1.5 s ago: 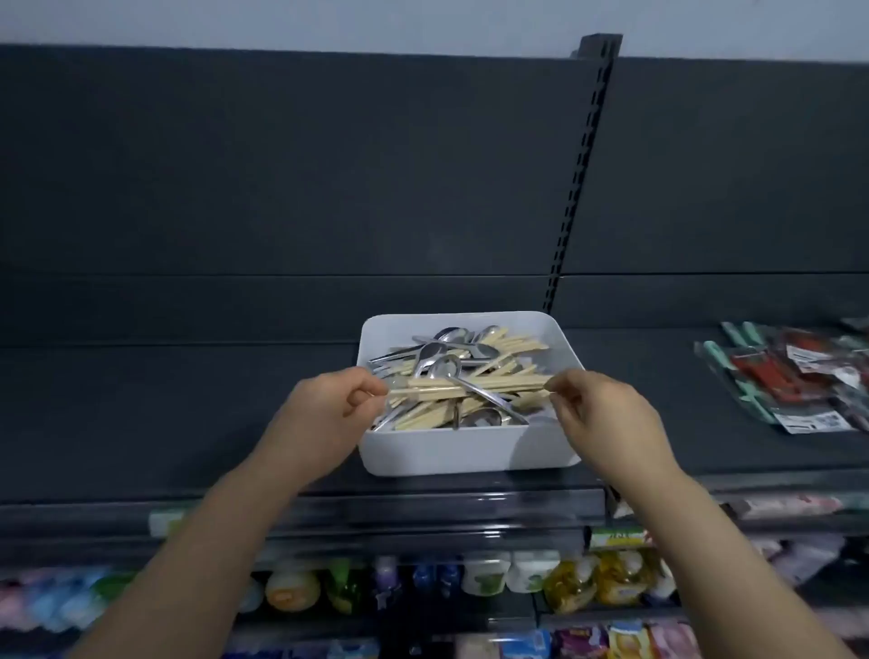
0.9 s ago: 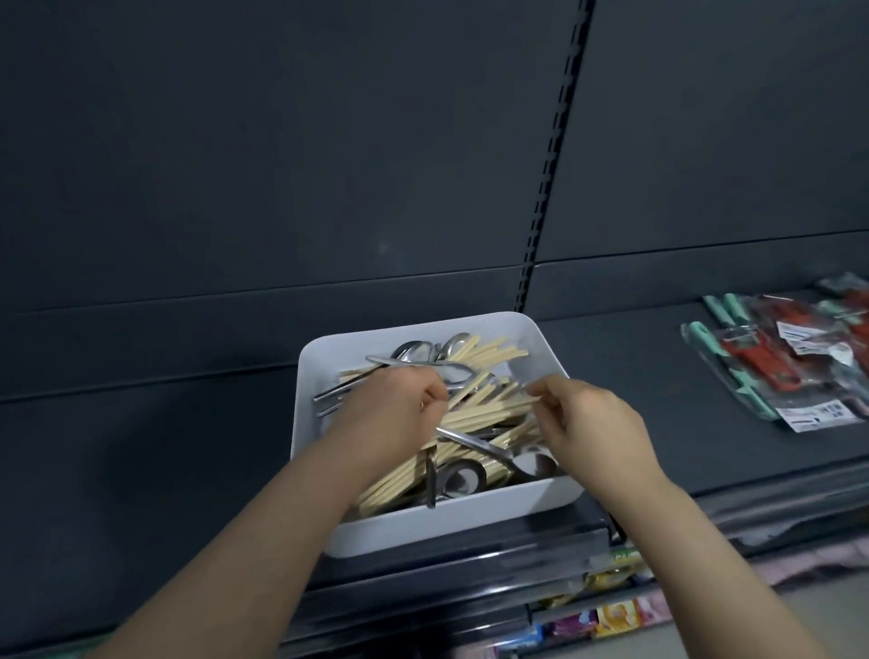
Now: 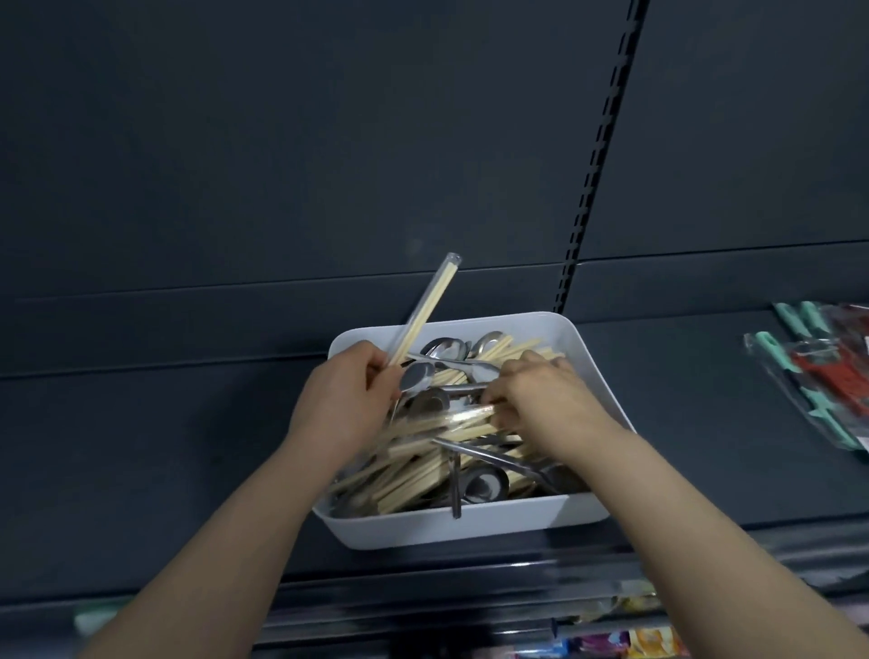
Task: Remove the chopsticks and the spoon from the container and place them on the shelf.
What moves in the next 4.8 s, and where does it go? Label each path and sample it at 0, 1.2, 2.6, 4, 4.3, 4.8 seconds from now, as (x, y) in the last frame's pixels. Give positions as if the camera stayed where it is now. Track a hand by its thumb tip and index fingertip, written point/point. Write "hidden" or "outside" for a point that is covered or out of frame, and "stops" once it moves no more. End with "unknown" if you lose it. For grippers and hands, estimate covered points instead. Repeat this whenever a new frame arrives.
wrapped wooden chopsticks bunch: (396, 351) (305, 333) (139, 460) stops
wrapped wooden chopsticks bunch: (468, 416) (468, 291) (189, 458) stops
metal spoon: hidden hidden hidden (401, 391) (380, 387) (400, 401)
metal spoons bunch: hidden hidden hidden (449, 414) (482, 386) (430, 421)
left hand: (396, 365)/(395, 377) (312, 314)/(318, 334) (334, 393)/(350, 388) (404, 428)/(393, 422) (377, 379)/(366, 385) (413, 408)/(386, 403)
right hand: (495, 407)/(476, 395) (482, 332)/(472, 297) (441, 404)/(437, 399) (466, 431)/(471, 408) (506, 404)/(495, 385) (427, 453)/(443, 448)

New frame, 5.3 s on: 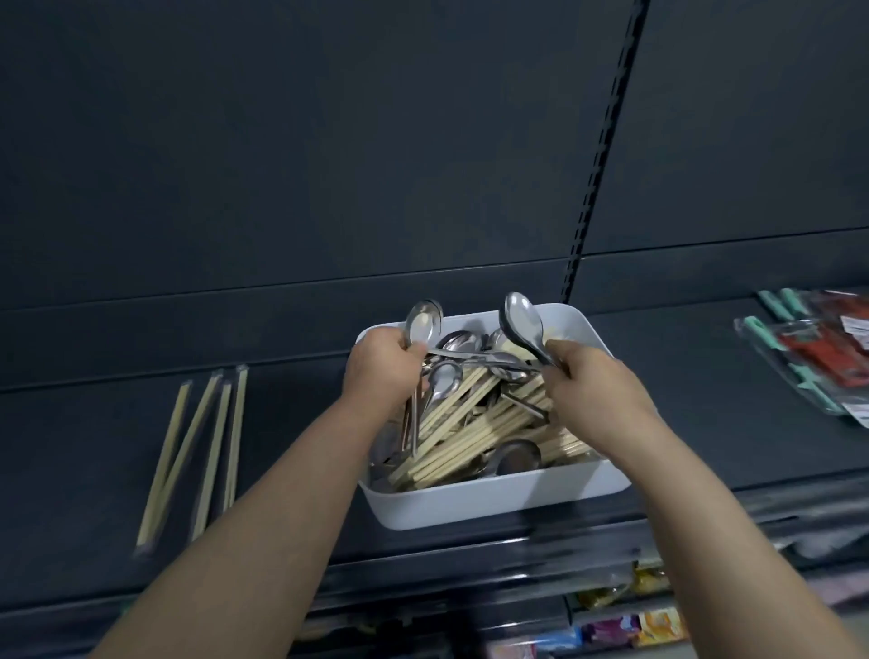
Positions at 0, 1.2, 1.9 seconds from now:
metal spoon: (418, 360) outside outside
metal spoons bunch: (536, 344) outside outside
left hand: (418, 342)/(414, 366) outside outside
right hand: (550, 364)/(532, 350) outside outside

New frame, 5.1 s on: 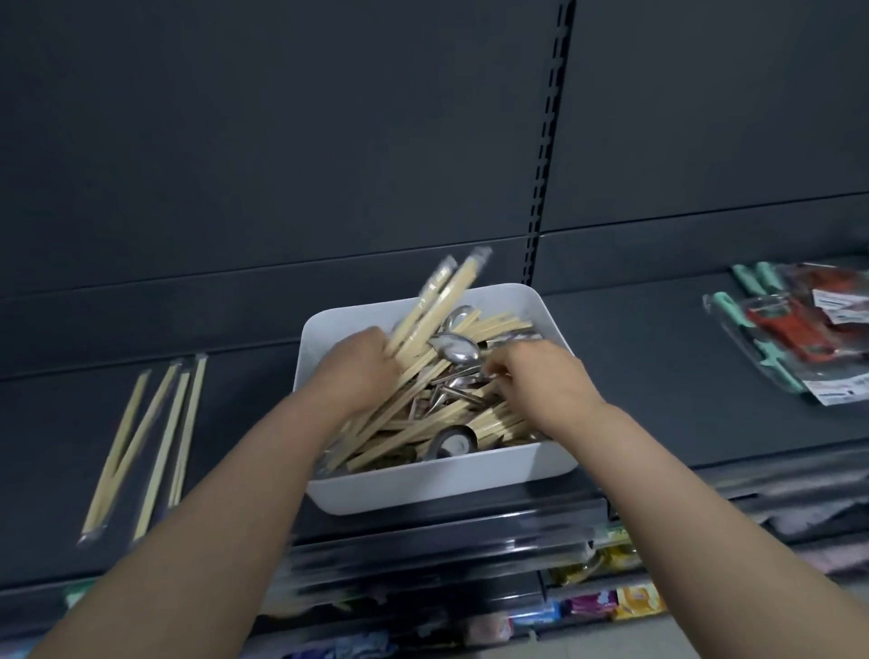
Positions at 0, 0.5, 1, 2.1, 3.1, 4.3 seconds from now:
wrapped wooden chopsticks bunch: (399, 353) (360, 339) (241, 350) (140, 450) stops
wrapped wooden chopsticks: hidden (439, 382) (321, 333) (152, 444) (152, 444) hidden
wrapped wooden chopsticks: hidden hidden hidden hidden (389, 420) (234, 442)
left hand: (396, 355)/(390, 363) (360, 340)/(368, 340) (240, 339)/(243, 334) (336, 366)/(347, 363) (336, 362)/(356, 366) (176, 395)/(192, 391)
right hand: (504, 374)/(476, 366) (485, 385)/(490, 369) (315, 332)/(324, 300) (406, 371)/(401, 365) (385, 387)/(411, 382) (218, 389)/(214, 384)

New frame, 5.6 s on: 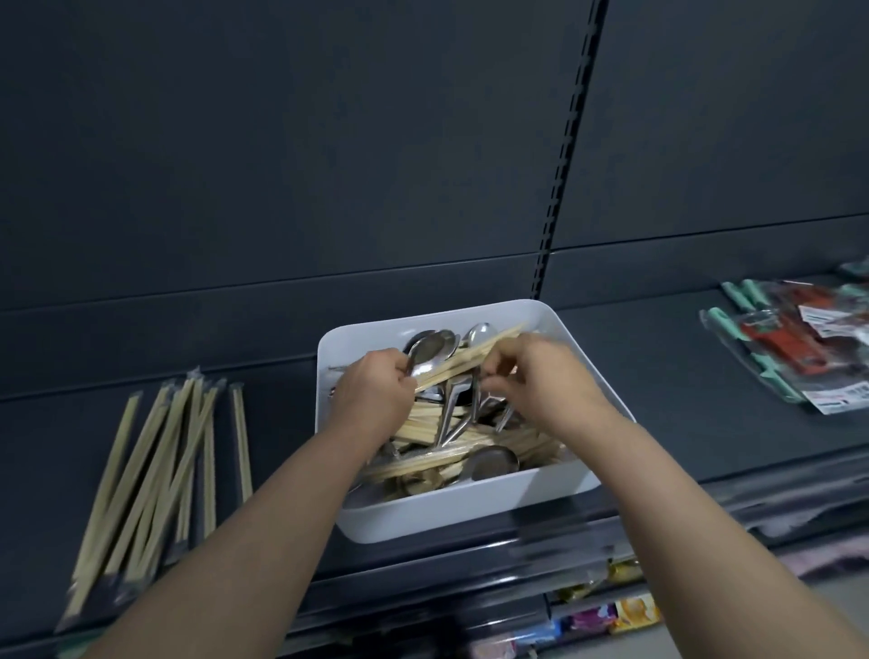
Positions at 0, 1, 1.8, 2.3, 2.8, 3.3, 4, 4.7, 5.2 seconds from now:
metal spoon: (418, 357) (450, 369) (96, 465) outside outside outside outside stops
metal spoon: hidden (490, 347) (190, 395) outside outside outside stops
wrapped wooden chopsticks: hidden (455, 339) (455, 339) (455, 339) (455, 339) (455, 339) (455, 339) (455, 339) (426, 337)
left hand: (404, 373)/(409, 385) (455, 385)/(448, 394) (96, 466)/(111, 458) outside outside outside outside (371, 393)/(385, 388) (403, 354)/(405, 355)
right hand: (483, 381)/(488, 381) (516, 377)/(514, 381) (196, 423)/(195, 421) outside outside outside (15, 509)/(25, 497) (466, 398)/(455, 396) (508, 355)/(488, 339)

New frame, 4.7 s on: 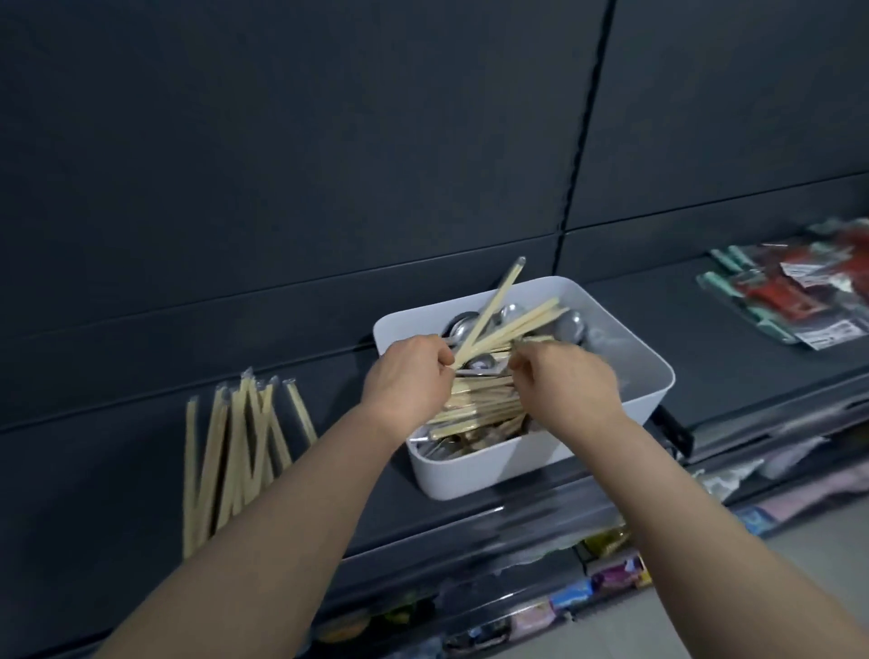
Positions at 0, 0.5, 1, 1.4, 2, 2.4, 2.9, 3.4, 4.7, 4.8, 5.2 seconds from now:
wrapped wooden chopsticks: (478, 329) (465, 317) (436, 288) (299, 346) (218, 478) (221, 454) hidden hidden hidden hidden hidden
wrapped wooden chopsticks bunch: (505, 334) (509, 336) (505, 318) (383, 343) (284, 457) (276, 440) stops
metal spoons bunch: hidden hidden hidden hidden hidden hidden hidden hidden (481, 316) (471, 331) (471, 335)
metal spoons bunch: hidden hidden hidden hidden (569, 345) (569, 345) (569, 345) (568, 339) (509, 256) (523, 272) (541, 292)
left hand: (441, 364)/(451, 360) (456, 331)/(455, 332) (433, 308)/(437, 310) (300, 366)/(296, 359) (222, 450)/(226, 438) (373, 366)/(384, 362) (507, 359)/(498, 374) (497, 345)/(507, 342) (445, 348)/(457, 350) (427, 350)/(433, 349) (437, 350)/(434, 343)
right hand: (527, 359)/(514, 360) (548, 323)/(527, 312) (535, 304)/(519, 298) (373, 345)/(373, 339) (280, 435)/(277, 430) (450, 364)/(431, 358) (606, 354)/(573, 341) (563, 348)/(576, 331) (540, 287)/(529, 261) (547, 299)/(540, 274) (571, 321)/(567, 303)

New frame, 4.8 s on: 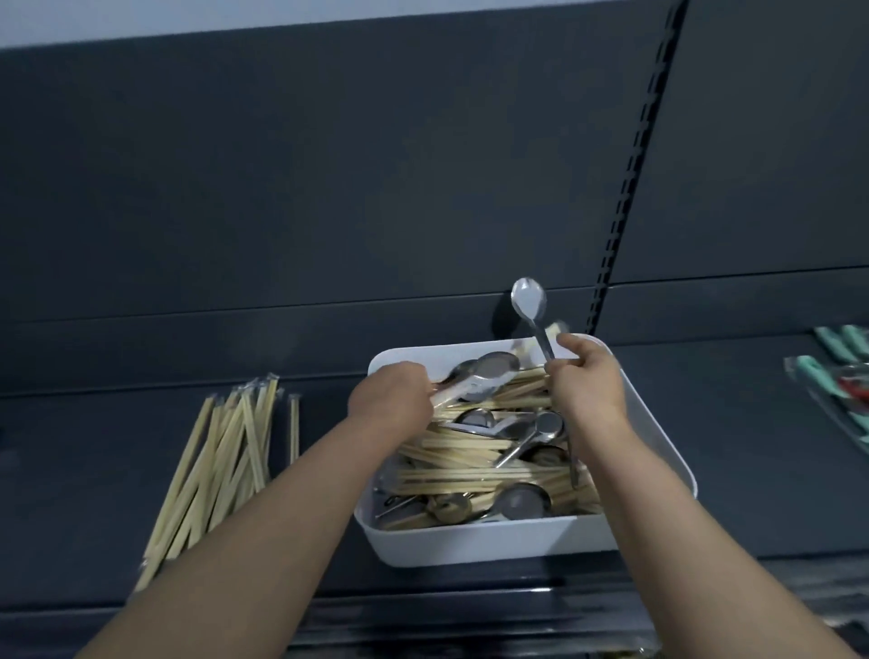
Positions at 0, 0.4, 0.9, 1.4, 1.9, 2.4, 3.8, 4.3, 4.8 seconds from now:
metal spoons bunch: (466, 383) (473, 385) (464, 387) (459, 397) (454, 394) (447, 374) outside outside outside
metal spoons bunch: (539, 327) (559, 351) (544, 353) (554, 408) (532, 389) (515, 359) outside outside outside
left hand: (412, 396)/(423, 396) (430, 396)/(431, 387) (410, 379)/(419, 377) (419, 412)/(418, 415) (413, 413)/(416, 406) (404, 396)/(412, 392) outside outside (55, 487)/(67, 485)
right hand: (554, 364)/(555, 334) (580, 395)/(584, 371) (533, 406)/(538, 409) (544, 454)/(570, 440) (547, 418)/(549, 414) (537, 384)/(535, 406) outside outside (110, 502)/(128, 494)

